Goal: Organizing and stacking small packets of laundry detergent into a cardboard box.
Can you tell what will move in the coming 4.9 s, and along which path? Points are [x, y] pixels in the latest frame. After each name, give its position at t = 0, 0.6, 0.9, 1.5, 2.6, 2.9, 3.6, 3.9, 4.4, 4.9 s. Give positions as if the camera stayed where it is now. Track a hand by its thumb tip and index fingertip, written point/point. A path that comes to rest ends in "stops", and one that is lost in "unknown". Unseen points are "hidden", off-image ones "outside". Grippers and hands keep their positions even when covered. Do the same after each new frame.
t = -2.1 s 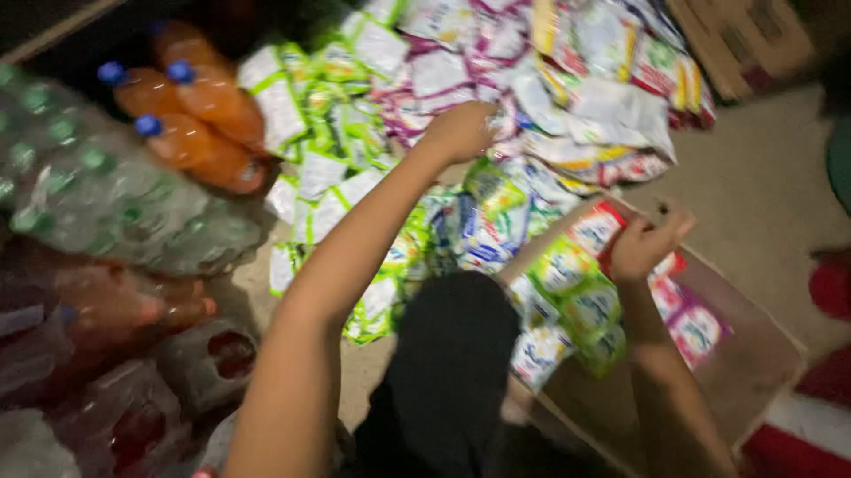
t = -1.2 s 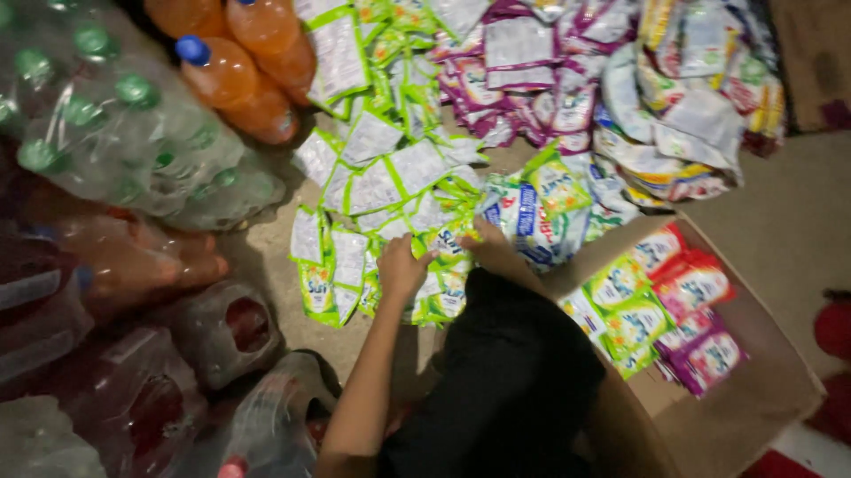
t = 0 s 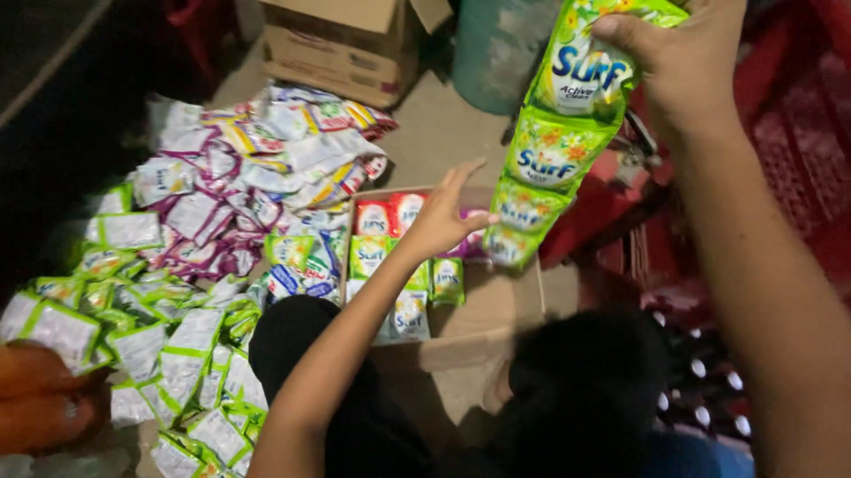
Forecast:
strip of green Surf detergent sachets: [565, 126] [523, 166] [484, 153] [476, 166] [481, 184] [501, 187] [492, 214] [465, 162] [430, 112] [486, 153]
left hand: [493, 217]/[476, 164] [509, 187]/[506, 193] [482, 145]/[487, 152] [468, 138]/[452, 135] [459, 134]/[455, 131] [461, 213]/[473, 181] [484, 202]/[498, 224] [434, 135]/[470, 159] [435, 128]/[429, 110] [476, 148]/[484, 141]
right hand: [597, 21]/outside [578, 113]/[574, 107] [506, 163]/[513, 140] [505, 163]/[510, 146] [529, 166]/[528, 163] [552, 161]/[552, 161] [557, 158]/[557, 158] [486, 181]/[484, 174] [513, 156]/[507, 156] [544, 164]/[496, 143]

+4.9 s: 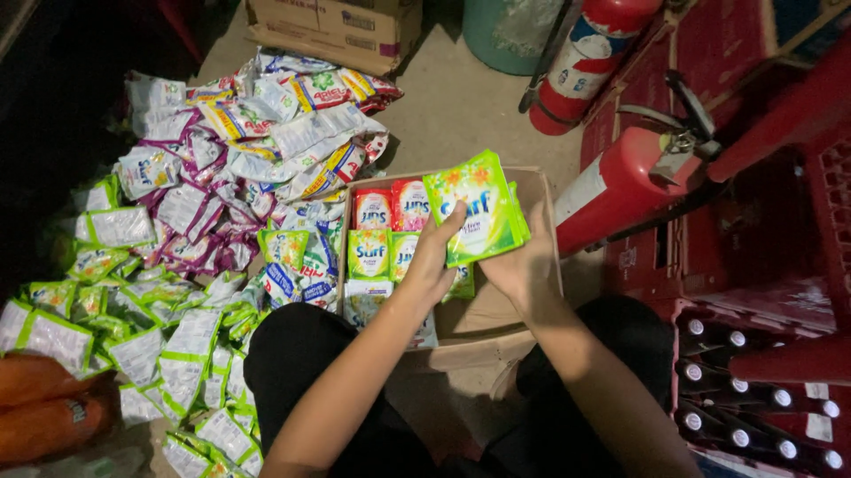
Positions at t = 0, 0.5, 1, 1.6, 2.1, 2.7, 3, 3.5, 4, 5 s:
strip of green Surf detergent sachets: [476, 208] [479, 221] [476, 235] [482, 240] [461, 247] [457, 253] [467, 262] [474, 286] [463, 262] [478, 270]
left hand: [464, 205]/[470, 190] [474, 215]/[458, 199] [473, 232]/[453, 202] [480, 230]/[461, 215] [453, 220]/[439, 220] [441, 219]/[437, 225] [452, 229]/[439, 230] [461, 258]/[447, 266] [440, 245]/[430, 232] [431, 238]/[429, 231]
right hand: [540, 201]/[483, 185] [538, 198]/[478, 191] [485, 208]/[465, 210] [487, 223]/[498, 195] [482, 211]/[490, 204] [488, 214]/[482, 222] [488, 226]/[473, 239] [473, 256]/[470, 267] [472, 239]/[478, 236] [497, 230]/[475, 234]

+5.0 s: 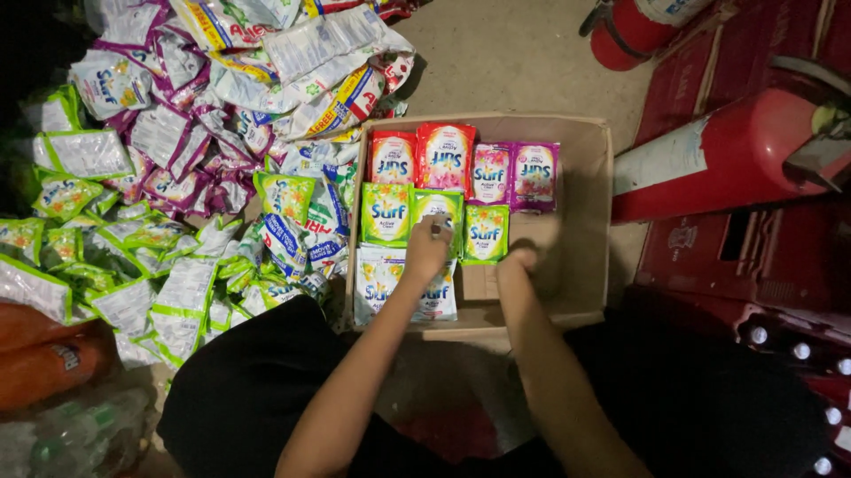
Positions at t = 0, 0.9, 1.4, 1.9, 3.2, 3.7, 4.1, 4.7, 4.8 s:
strip of green Surf detergent sachets: hidden hidden [254, 409] [259, 416] [549, 357] [549, 318] [531, 326] [488, 364] [484, 363]
left hand: [446, 230]/[443, 218] [352, 276]/[354, 227] [178, 407]/[168, 398] [189, 412]/[128, 396] outside [551, 326]/[553, 309] [535, 323]/[535, 297] [475, 324]/[477, 314] [473, 313]/[468, 306]
right hand: [524, 218]/[497, 216] [462, 255]/[472, 219] [330, 306]/[322, 306] [279, 376]/[268, 369] [699, 191]/[652, 184] [557, 308]/[557, 269] [541, 337]/[543, 294] [531, 332]/[530, 313] [525, 331]/[531, 313]

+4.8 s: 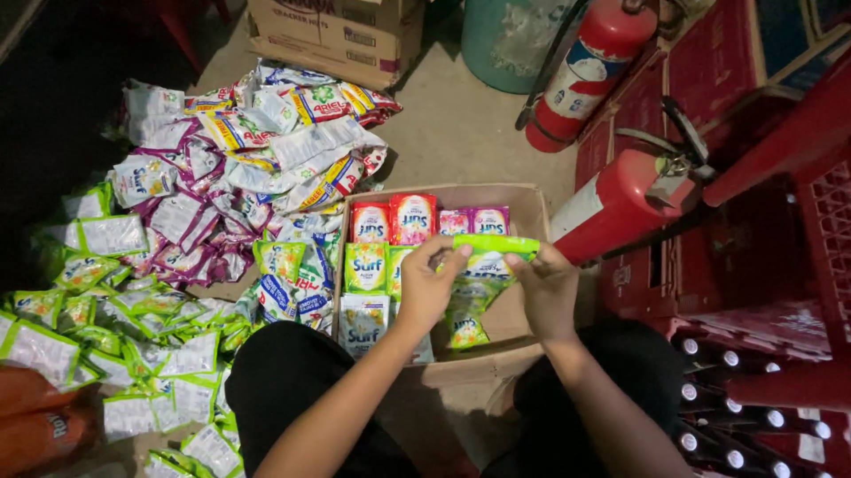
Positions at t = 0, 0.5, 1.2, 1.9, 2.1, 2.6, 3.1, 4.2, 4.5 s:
strip of green Surf detergent sachets: [481, 281] [477, 286] [494, 279] [454, 295] [462, 294] [467, 287] [471, 285] [467, 283] [473, 295]
left hand: [468, 253]/[463, 252] [468, 255]/[468, 233] [440, 237]/[444, 241] [422, 228]/[465, 253] [467, 263]/[470, 260] [480, 280]/[479, 259] [476, 273]/[476, 263] [459, 268]/[453, 258] [457, 276]/[453, 277]
right hand: [508, 257]/[510, 245] [500, 258]/[500, 239] [533, 241]/[537, 243] [478, 329]/[472, 329] [481, 334]/[475, 329] [497, 258]/[507, 240] [496, 256]/[496, 258] [486, 265]/[479, 260] [482, 273]/[483, 266]

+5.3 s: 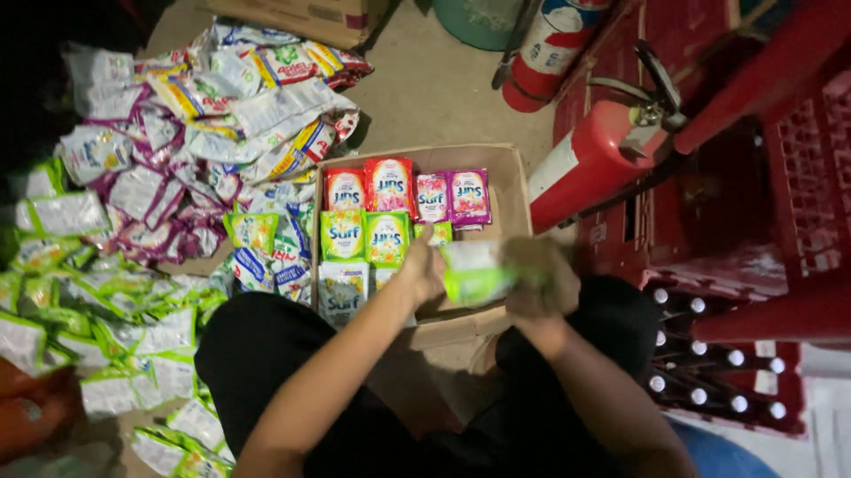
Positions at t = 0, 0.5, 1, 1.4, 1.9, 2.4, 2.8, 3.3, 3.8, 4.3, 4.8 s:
strip of green Surf detergent sachets: [476, 272] [470, 234] [484, 238] [474, 240] [471, 243] [469, 243] [472, 245] [483, 240] [450, 266] [473, 264] [479, 245]
left hand: [433, 225]/[476, 247] [454, 198]/[456, 182] [483, 249]/[470, 211] [471, 225]/[457, 232] [460, 220]/[437, 227] [458, 216]/[441, 184] [455, 218]/[455, 209] [466, 224]/[466, 219] [424, 204]/[449, 211] [460, 219]/[478, 212] [467, 232]/[482, 232]
right hand: [523, 253]/[506, 243] [523, 235]/[524, 240] [513, 214]/[514, 214] [504, 216]/[504, 215] [495, 232]/[506, 228] [488, 221]/[493, 202] [498, 220]/[495, 212] [511, 213]/[511, 211] [478, 310]/[471, 291] [502, 230]/[500, 230] [490, 205]/[485, 205]

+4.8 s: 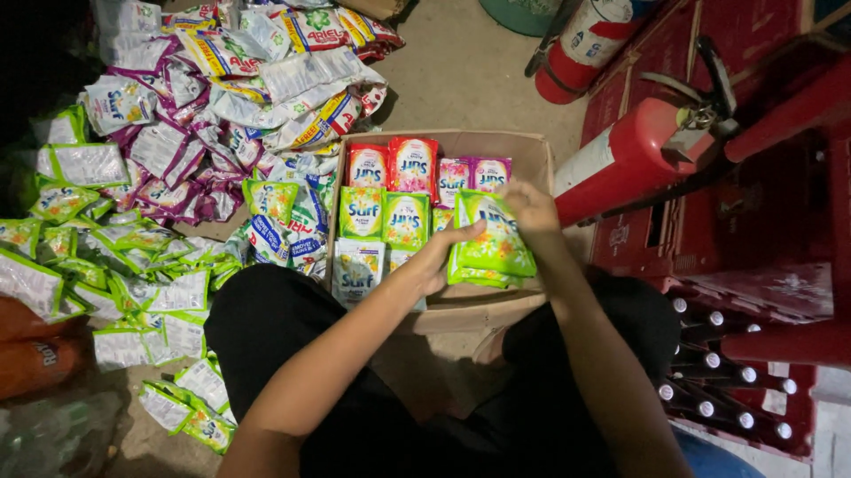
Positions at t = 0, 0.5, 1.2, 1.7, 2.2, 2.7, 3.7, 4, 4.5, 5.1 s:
strip of green Surf detergent sachets: [492, 236] [455, 183] [483, 230] [475, 233] [473, 233] [468, 230] [464, 224] [463, 226] [471, 220] [467, 228]
left hand: [483, 223]/[496, 223] [453, 190]/[426, 167] [426, 196]/[468, 203] [425, 204]/[470, 208] [443, 199]/[461, 205] [460, 205]/[426, 190] [457, 202]/[428, 194] [455, 204]/[424, 195] [463, 204]/[427, 185] [460, 207]/[424, 188]
right hand: [506, 195]/[500, 195] [519, 197]/[487, 190] [493, 219]/[500, 200] [480, 228]/[483, 197] [495, 196]/[480, 195] [493, 188]/[472, 203] [498, 196]/[499, 206] [501, 198]/[500, 203] [510, 190]/[510, 206] [482, 199]/[464, 209]

